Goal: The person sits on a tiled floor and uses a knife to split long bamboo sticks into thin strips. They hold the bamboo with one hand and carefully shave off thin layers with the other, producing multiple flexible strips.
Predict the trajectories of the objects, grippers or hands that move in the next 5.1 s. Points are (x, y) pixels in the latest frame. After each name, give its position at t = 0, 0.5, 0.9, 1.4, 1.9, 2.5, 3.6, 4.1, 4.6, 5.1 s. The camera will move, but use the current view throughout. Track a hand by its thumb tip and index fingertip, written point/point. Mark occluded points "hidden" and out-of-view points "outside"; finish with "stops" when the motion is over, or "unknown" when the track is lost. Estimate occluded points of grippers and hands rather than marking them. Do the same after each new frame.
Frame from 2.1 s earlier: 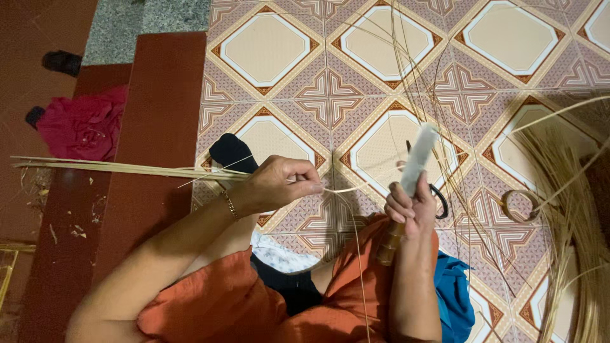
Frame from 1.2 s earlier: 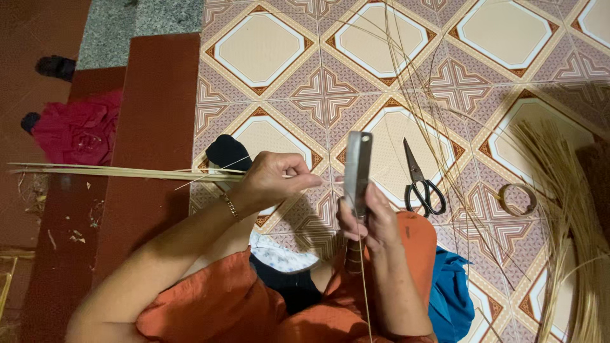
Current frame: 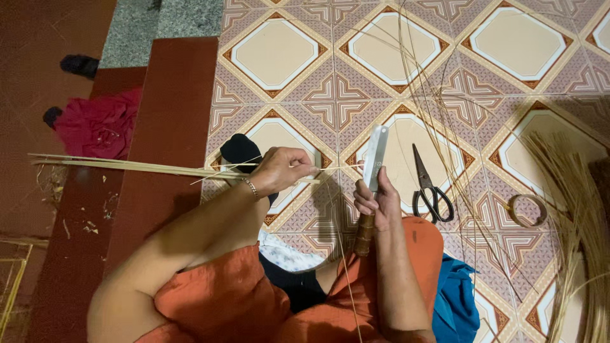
knife with wooden handle: (371, 184) (380, 187) (341, 188) (344, 187) (347, 186) (352, 187) (350, 188) (333, 192) (333, 202) (331, 207)
long thin bamboo strip: (351, 167) (327, 168) (336, 168) (336, 169) (331, 172) (325, 175) (398, 145) (373, 159) (432, 160) (431, 142)
left hand: (313, 171)/(306, 174) (309, 169)/(306, 170) (324, 168)/(311, 171) (321, 169)/(318, 171) (316, 168)/(315, 169) (308, 166)/(302, 165) (315, 165)/(315, 165) (317, 169)/(308, 163) (329, 179)/(323, 157) (332, 169)/(324, 176)
right hand: (385, 166)/(362, 170) (394, 172)/(366, 167) (354, 175)/(333, 173) (355, 173)/(331, 173) (357, 173)/(338, 178) (359, 169)/(347, 175) (363, 168)/(340, 165) (341, 176)/(324, 182) (334, 179)/(318, 182) (331, 184)/(316, 186)

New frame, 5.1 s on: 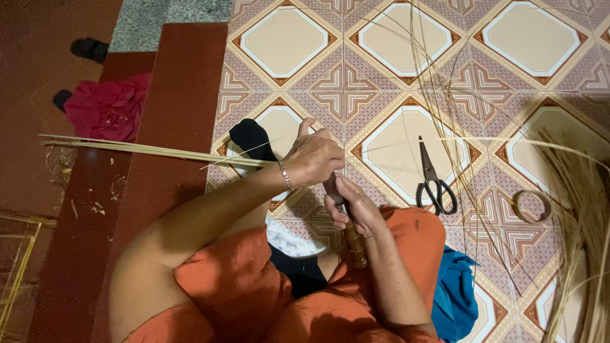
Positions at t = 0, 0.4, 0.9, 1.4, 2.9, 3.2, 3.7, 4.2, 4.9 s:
knife with wooden handle: (339, 202) (340, 206) (343, 210) (367, 204) (331, 173) (335, 172) (368, 163) (374, 162) (357, 164)
long thin bamboo strip: (448, 139) (455, 137) (394, 151) (414, 156) (348, 152) (347, 155) (341, 150) (325, 153) (306, 157)
left hand: (342, 163)/(334, 170) (342, 160)/(335, 165) (318, 129)/(323, 130) (288, 140)/(289, 138) (314, 158)/(310, 160) (314, 160)/(312, 159) (291, 154)/(289, 154) (267, 157)/(268, 154) (283, 164)/(284, 161)
right hand: (340, 179)/(325, 179) (336, 182)/(321, 182) (341, 193)/(328, 198) (371, 194)/(355, 177) (328, 171)/(327, 161) (334, 172)/(333, 163) (368, 159)/(365, 151) (375, 158)/(374, 151) (357, 165)/(355, 156)

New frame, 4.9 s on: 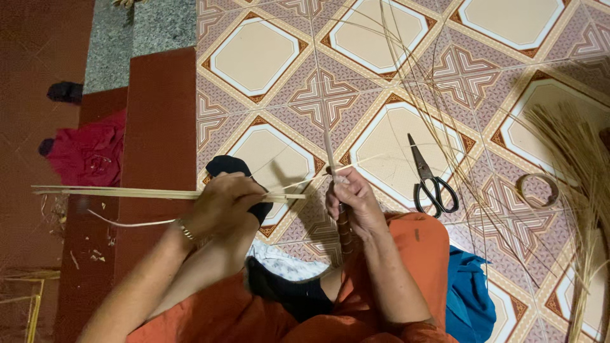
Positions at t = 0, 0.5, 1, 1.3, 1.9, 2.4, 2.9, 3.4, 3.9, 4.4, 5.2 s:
knife with wooden handle: (336, 186) (331, 192) (330, 192) (339, 187) (315, 200) (339, 187) (309, 205) (331, 191) (336, 188) (326, 192) (310, 203)
long thin bamboo strip: (281, 188) (284, 190) (275, 195) (260, 195) (277, 199) (266, 193) (282, 200) (275, 198) (276, 196) (276, 197) (260, 207)
left hand: (259, 199)/(260, 196) (257, 207)/(262, 196) (261, 202)/(266, 198) (240, 202)/(243, 198) (284, 201)/(287, 197) (252, 201)/(256, 198) (284, 202)/(284, 206) (266, 203)/(269, 201) (266, 205)/(272, 197) (270, 199)/(273, 198) (286, 204)/(289, 199)
right hand: (335, 187)/(333, 176) (325, 191)/(324, 183) (328, 192)/(327, 181) (337, 185)/(338, 174) (311, 200)/(313, 188) (339, 181)/(339, 175) (308, 205)/(308, 191) (330, 191)/(333, 184) (332, 188)/(337, 181) (327, 193)/(331, 183) (309, 204)/(311, 194)

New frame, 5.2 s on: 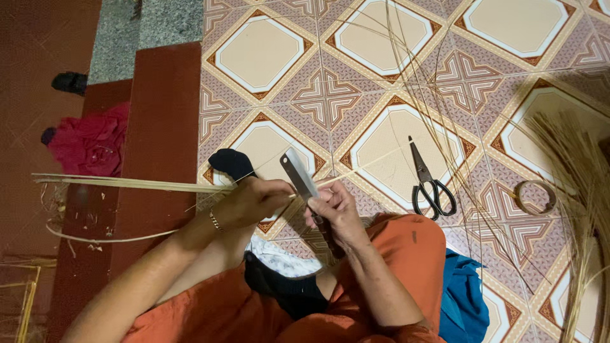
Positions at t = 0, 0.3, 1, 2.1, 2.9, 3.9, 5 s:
knife with wooden handle: (313, 200) (329, 191) (328, 190) (391, 175) (396, 177) (398, 165) (395, 168)
long thin bamboo strip: (262, 202) (264, 198) (261, 201) (233, 203) (210, 208) stops
short bamboo sliver: hidden hidden hidden hidden (261, 179) (259, 165) (210, 114)
left hand: (288, 200)/(292, 196) (281, 198)/(285, 197) (282, 203)/(288, 198) (267, 194)/(271, 195) (266, 149)/(269, 151) (288, 165)/(280, 167) (251, 107)/(245, 113)
right hand: (311, 201)/(314, 191) (329, 191)/(335, 183) (324, 190)/(332, 185) (394, 164)/(392, 157) (407, 155)/(398, 147) (403, 154)/(398, 149) (400, 154)/(396, 151)

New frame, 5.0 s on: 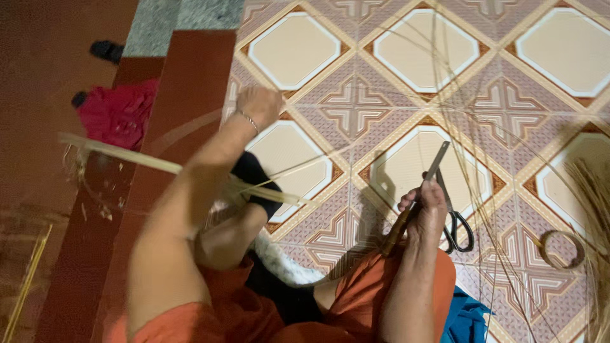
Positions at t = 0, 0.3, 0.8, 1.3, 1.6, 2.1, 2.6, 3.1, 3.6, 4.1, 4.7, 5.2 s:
knife with wooden handle: (419, 195) (418, 188) (411, 191) (401, 194) (401, 193) (403, 193) (396, 196) (395, 189) (389, 183) (392, 192) (385, 187) (379, 187)
long thin bamboo strip: (234, 193) (234, 193) (234, 193) (216, 200) (199, 199) (205, 183) (179, 141) (450, 122) (535, 143) hidden hidden hidden
short bamboo sliver: (238, 105) (121, 80) (117, 156) (114, 212) stops
long flat bamboo stick: (181, 170) (181, 170) (181, 170) (181, 170) (181, 170) (181, 170) (181, 170) (181, 170) (181, 170) (181, 170) (194, 161) (200, 157)
left hand: (280, 104)/(274, 109) (180, 57)/(178, 67) (24, 179)/outside (217, 217)/(216, 205) (220, 203)/(216, 195) (211, 182)/(209, 174) (189, 144)/(189, 143) (447, 128)/(472, 125) (399, 159)/(423, 152) (252, 173)/(250, 164) (283, 190)/(288, 188) (291, 173)/(299, 170)
right hand: (428, 182)/(424, 177) (424, 176)/(421, 176) (418, 180)/(414, 178) (403, 184)/(401, 184) (403, 185)/(402, 184) (407, 184)/(405, 183) (399, 186)/(400, 181) (396, 177)/(399, 172) (392, 175)/(395, 169) (385, 185)/(405, 163) (385, 172)/(381, 171) (380, 171)/(374, 169)

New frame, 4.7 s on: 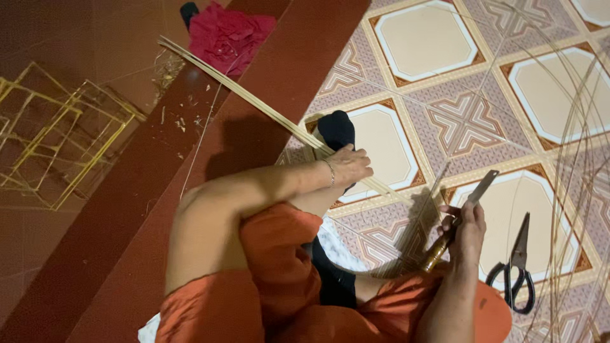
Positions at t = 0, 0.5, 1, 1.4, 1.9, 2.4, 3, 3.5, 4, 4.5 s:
knife with wooden handle: (462, 217) (457, 215) (466, 224) (456, 250) (456, 260) (459, 263) (462, 268) (458, 265) (456, 268) (458, 260)
long flat bamboo stick: (276, 116) (285, 115) (283, 116) (294, 131) (294, 135) (296, 136) (296, 135) stops
left hand: (355, 177)/(362, 177) (373, 165)/(383, 165) (427, 184)/(427, 181) (434, 209)/(430, 204) (440, 224)/(439, 222) (446, 228)/(442, 226) (445, 233)/(440, 230) (444, 235)/(435, 230) (433, 234)/(427, 232) (435, 234)/(425, 233)
right hand: (471, 203)/(464, 200) (468, 199)/(459, 195) (492, 215)/(467, 209) (491, 250)/(453, 209) (489, 266)/(452, 222) (490, 270)/(458, 227) (490, 272)/(459, 231) (483, 264)/(454, 231) (485, 266)/(443, 232) (486, 262)/(445, 232)

